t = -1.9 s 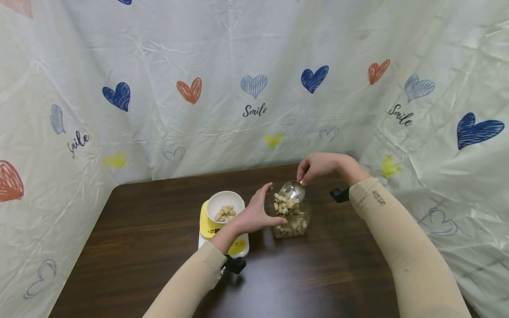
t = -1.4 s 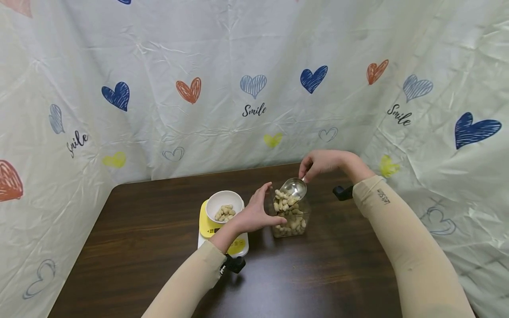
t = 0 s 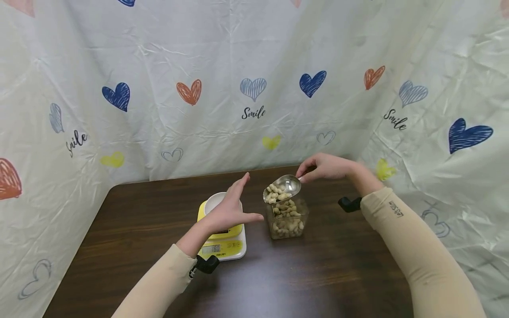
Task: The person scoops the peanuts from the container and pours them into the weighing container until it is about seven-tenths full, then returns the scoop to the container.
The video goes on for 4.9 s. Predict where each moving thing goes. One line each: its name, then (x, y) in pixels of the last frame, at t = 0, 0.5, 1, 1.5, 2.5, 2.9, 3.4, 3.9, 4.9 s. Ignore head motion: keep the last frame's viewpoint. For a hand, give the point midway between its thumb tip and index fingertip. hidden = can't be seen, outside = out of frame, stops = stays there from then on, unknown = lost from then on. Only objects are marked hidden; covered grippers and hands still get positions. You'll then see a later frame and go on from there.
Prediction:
metal scoop: (285, 187) (267, 189) (250, 185) (241, 190) (246, 186) (263, 181) (286, 177) (292, 187) (287, 202)
left hand: (262, 194) (226, 202) (221, 208) (222, 209) (222, 210) (222, 206) (252, 200) (280, 201) (284, 202)
right hand: (306, 180) (288, 182) (272, 180) (261, 184) (266, 179) (284, 173) (310, 170) (313, 179) (300, 194)

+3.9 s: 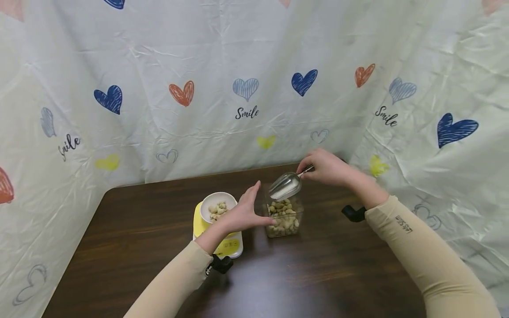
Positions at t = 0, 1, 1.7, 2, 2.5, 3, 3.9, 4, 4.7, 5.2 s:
metal scoop: (286, 185) (281, 201) (279, 201) (280, 202) (281, 198) (284, 200) (285, 202) (285, 203) (284, 201) (285, 199)
right hand: (306, 176) (294, 192) (290, 192) (292, 192) (295, 189) (295, 192) (296, 193) (296, 194) (299, 191) (302, 187)

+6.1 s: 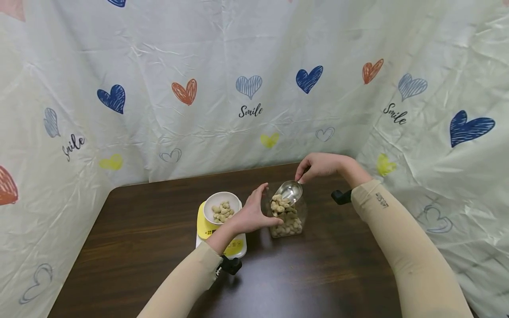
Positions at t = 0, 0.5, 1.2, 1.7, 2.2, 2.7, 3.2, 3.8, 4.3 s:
metal scoop: (289, 193) (288, 193) (288, 196) (290, 191) (295, 187) (296, 187) (292, 184) (274, 182) (250, 185)
left hand: (282, 201) (282, 201) (282, 201) (282, 201) (282, 201) (280, 202) (268, 198) (221, 202) (220, 208)
right hand: (305, 181) (305, 180) (305, 184) (307, 179) (313, 177) (315, 178) (312, 175) (296, 174) (272, 178)

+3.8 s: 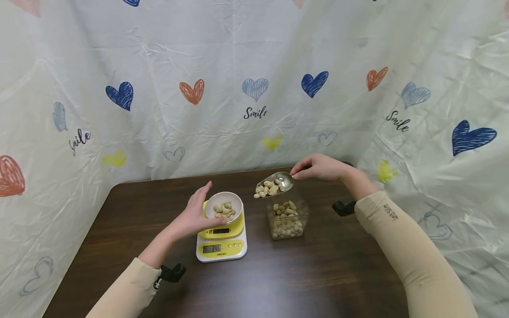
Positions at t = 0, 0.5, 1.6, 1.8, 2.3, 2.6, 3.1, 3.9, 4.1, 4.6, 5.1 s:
metal scoop: (278, 184) (254, 186) (246, 185) (250, 183) (271, 177) (282, 179) (292, 191) (291, 204) (291, 206) (291, 203) (291, 199)
left hand: (225, 202) (223, 208) (225, 209) (225, 209) (225, 204) (240, 198) (277, 203) (284, 202) stops
right hand: (299, 176) (276, 179) (265, 175) (269, 173) (292, 169) (305, 171) (311, 181) (303, 195) (304, 197) (306, 193) (308, 187)

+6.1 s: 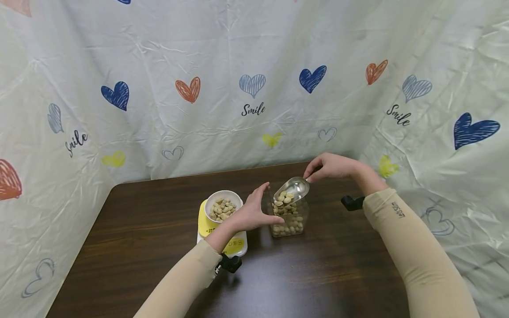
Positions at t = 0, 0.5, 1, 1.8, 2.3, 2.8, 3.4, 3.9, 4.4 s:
metal scoop: (293, 191) (294, 188) (290, 179) (265, 177) (252, 184) (246, 187) (250, 183) (267, 175) (296, 181)
right hand: (313, 180) (315, 181) (314, 174) (289, 172) (275, 178) (266, 179) (271, 175) (290, 168) (319, 172)

